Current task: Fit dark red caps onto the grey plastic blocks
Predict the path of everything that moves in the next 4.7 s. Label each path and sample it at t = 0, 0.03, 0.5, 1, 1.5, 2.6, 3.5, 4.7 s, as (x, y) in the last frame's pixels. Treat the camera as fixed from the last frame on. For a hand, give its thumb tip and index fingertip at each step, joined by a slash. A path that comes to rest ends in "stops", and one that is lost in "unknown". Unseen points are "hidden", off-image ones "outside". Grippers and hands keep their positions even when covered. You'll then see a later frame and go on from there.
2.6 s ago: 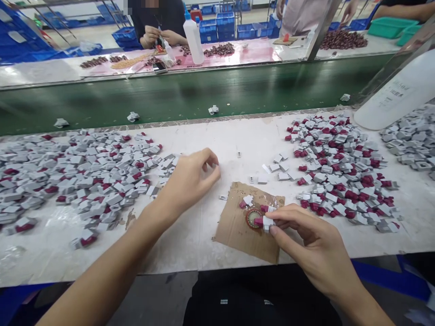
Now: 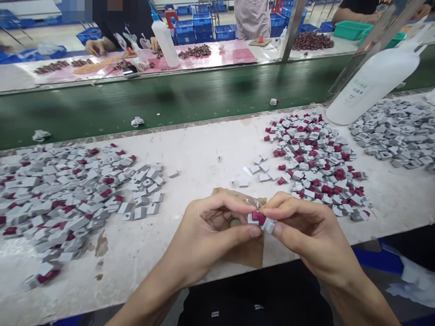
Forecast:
grey block with dark red cap: (264, 222) (264, 222) (224, 142) (195, 108) (50, 112) stops
grey block with dark red cap: (274, 101) (274, 101) (274, 101) (248, 97) (239, 186) (224, 218) (230, 171) (121, 101)
grey block with dark red cap: hidden hidden hidden (302, 93) (302, 93) (302, 93) (302, 93) (245, 143)
small grey plastic block: hidden hidden hidden hidden hidden (213, 195) (240, 177) hidden
left hand: (267, 236)/(255, 219) (268, 239)/(255, 220) (226, 149)/(222, 145) (197, 114)/(194, 110) (169, 180)/(176, 179) (217, 200)/(216, 193) (247, 184)/(249, 177) (238, 140)/(239, 139)
right hand: (264, 224)/(266, 219) (264, 225)/(266, 220) (277, 139)/(271, 133) (246, 104)/(245, 103) (267, 201)/(267, 194) (253, 213)/(254, 205) (250, 178)/(245, 175) (242, 133)/(243, 138)

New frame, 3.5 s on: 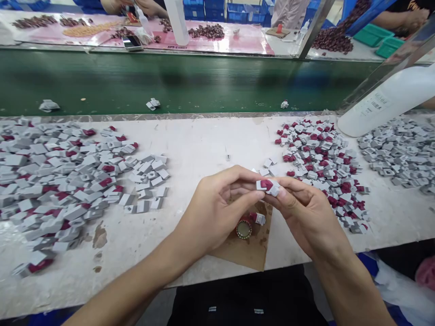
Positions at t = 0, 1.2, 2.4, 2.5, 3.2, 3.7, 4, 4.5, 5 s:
grey block with dark red cap: (268, 187) (148, 89) stops
grey block with dark red cap: (284, 104) (264, 134) (253, 236) (252, 234) (276, 191) (256, 156) (215, 105) (118, 102) (118, 102)
grey block with dark red cap: hidden hidden (331, 101) (331, 101) (331, 101) (331, 101) (295, 118) (253, 136) (260, 229)
small grey plastic block: hidden hidden (177, 204) (190, 202) (261, 188) hidden hidden hidden hidden
left hand: (267, 192)/(270, 186) (260, 145)/(262, 144) (178, 206)/(183, 203) (194, 205)/(197, 200) (269, 195)/(265, 186) (250, 150)/(251, 150) (217, 87)/(212, 86) (258, 137)/(256, 142) (206, 215)/(207, 207)
right hand: (272, 187)/(263, 182) (268, 139)/(265, 143) (259, 236)/(255, 246) (260, 234)/(256, 245) (280, 193)/(283, 189) (269, 149)/(268, 143) (284, 89)/(290, 86) (256, 146)/(257, 147) (266, 235)/(268, 231)

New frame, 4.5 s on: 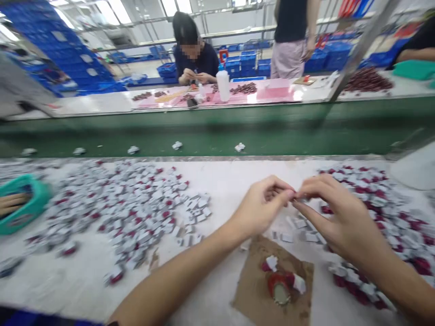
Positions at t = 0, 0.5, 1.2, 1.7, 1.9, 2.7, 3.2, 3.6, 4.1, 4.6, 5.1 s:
grey block with dark red cap: (296, 196) (306, 303) (300, 323) (326, 289) (327, 287) (296, 169) (255, 170) (213, 172) stops
grey block with dark red cap: hidden hidden (393, 201) (393, 201) (393, 201) (393, 201) (322, 138) (359, 251) outside outside outside
small grey plastic block: hidden hidden (217, 254) (292, 258) (298, 260) hidden hidden hidden hidden hidden hidden
small grey plastic block: hidden hidden hidden hidden hidden hidden hidden hidden hidden (224, 265) (227, 273)
left hand: (300, 194)/(296, 197) (247, 263)/(247, 253) (215, 258)/(219, 256) (310, 278)/(297, 255) (320, 283)/(305, 257) (297, 174)/(293, 167) (263, 145)/(260, 137) (296, 204)/(298, 203) (199, 256)/(202, 238) (229, 269)/(226, 263) (236, 259)/(236, 265)
right hand: (297, 202)/(299, 203) (313, 306)/(314, 302) (304, 313)/(303, 325) (321, 268)/(323, 265) (322, 269)/(325, 264) (322, 168)/(319, 161) (315, 134)/(313, 138) (304, 202)/(295, 195) (339, 317)/(327, 300) (318, 312)/(308, 307) (312, 312)/(304, 315)

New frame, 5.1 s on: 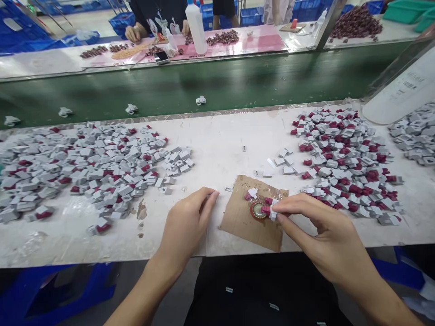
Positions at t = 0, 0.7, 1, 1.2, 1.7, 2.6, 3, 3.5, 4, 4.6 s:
grey block with dark red cap: (271, 211) (263, 208) (263, 191) (272, 181) (284, 182) (275, 115) (236, 95) (194, 74) stops
grey block with dark red cap: hidden (346, 90) (346, 90) (346, 90) (346, 90) (346, 90) (313, 84) (279, 74) (277, 186) (266, 197)
small grey plastic block: (208, 205) (213, 214) (248, 191) (260, 186) (267, 190) hidden hidden hidden hidden hidden
left hand: (216, 194)/(217, 202) (214, 217)/(222, 216) (256, 195)/(250, 192) (270, 190)/(264, 186) (278, 195)/(281, 193) (271, 129)/(272, 133) (236, 91)/(230, 91) (278, 120)/(280, 116) (203, 173)/(213, 164) (202, 171)/(202, 172)
right hand: (279, 214)/(272, 214) (277, 212)/(271, 215) (287, 192)/(287, 187) (291, 186)/(290, 182) (281, 191)/(279, 188) (290, 132)/(286, 127) (303, 74)/(307, 73) (279, 112)/(278, 114) (288, 206)/(279, 197) (276, 214)/(266, 211)

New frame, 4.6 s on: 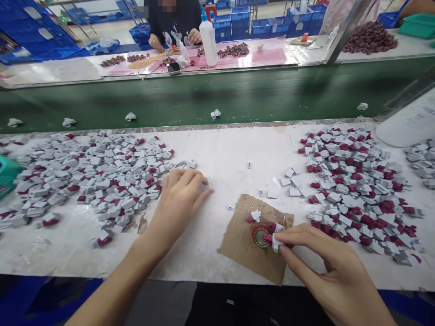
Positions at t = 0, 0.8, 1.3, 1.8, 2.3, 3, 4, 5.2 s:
grey block with dark red cap: (274, 240) (330, 194) (324, 192) (286, 142) (245, 109) (192, 113) stops
grey block with dark red cap: (362, 107) (362, 107) (362, 107) (362, 107) (309, 99) (268, 227) (265, 250) (303, 221)
small grey plastic block: hidden (276, 191) (291, 189) hidden hidden hidden hidden hidden
small grey plastic block: hidden hidden hidden hidden hidden hidden (206, 215) (276, 204)
left hand: (207, 188)/(207, 189) (285, 196)/(280, 189) (301, 195)/(298, 188) (277, 146)/(279, 145) (243, 114)/(245, 109) (285, 227)/(290, 229) (202, 226)/(209, 222) (295, 217)/(284, 206)
right hand: (282, 247)/(271, 244) (322, 199)/(325, 192) (315, 196)/(313, 192) (301, 147)/(297, 137) (298, 98)/(300, 98) (288, 232)/(280, 221) (280, 250)/(268, 252) (299, 212)/(296, 205)

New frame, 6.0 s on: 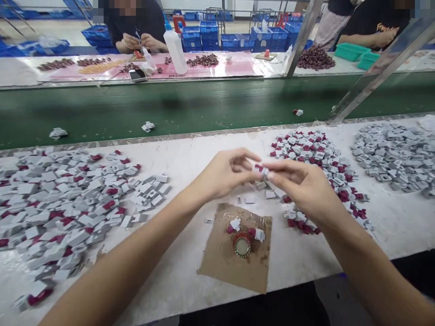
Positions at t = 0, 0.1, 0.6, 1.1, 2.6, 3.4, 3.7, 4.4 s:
grey block with dark red cap: (262, 170) (244, 133) (224, 117) (164, 128) stops
grey block with dark red cap: (298, 112) (298, 112) (271, 106) (246, 188) (251, 260) (258, 235) (248, 159) (219, 116)
grey block with dark red cap: hidden hidden (306, 102) (306, 102) (306, 102) (306, 102) (306, 102) (253, 107)
small grey plastic block: hidden hidden hidden hidden (208, 228) (248, 225) hidden hidden
left hand: (264, 174)/(260, 166) (246, 134)/(242, 132) (221, 115)/(223, 113) (252, 191)/(250, 188) (216, 230)/(215, 226) (261, 228)/(262, 226) (249, 160)/(249, 157) (226, 121)/(225, 113)
right hand: (261, 171)/(260, 163) (278, 134)/(276, 121) (265, 106)/(269, 103) (256, 202)/(252, 186) (262, 251)/(260, 253) (261, 226)/(260, 225) (262, 159)/(257, 147) (248, 101)/(250, 103)

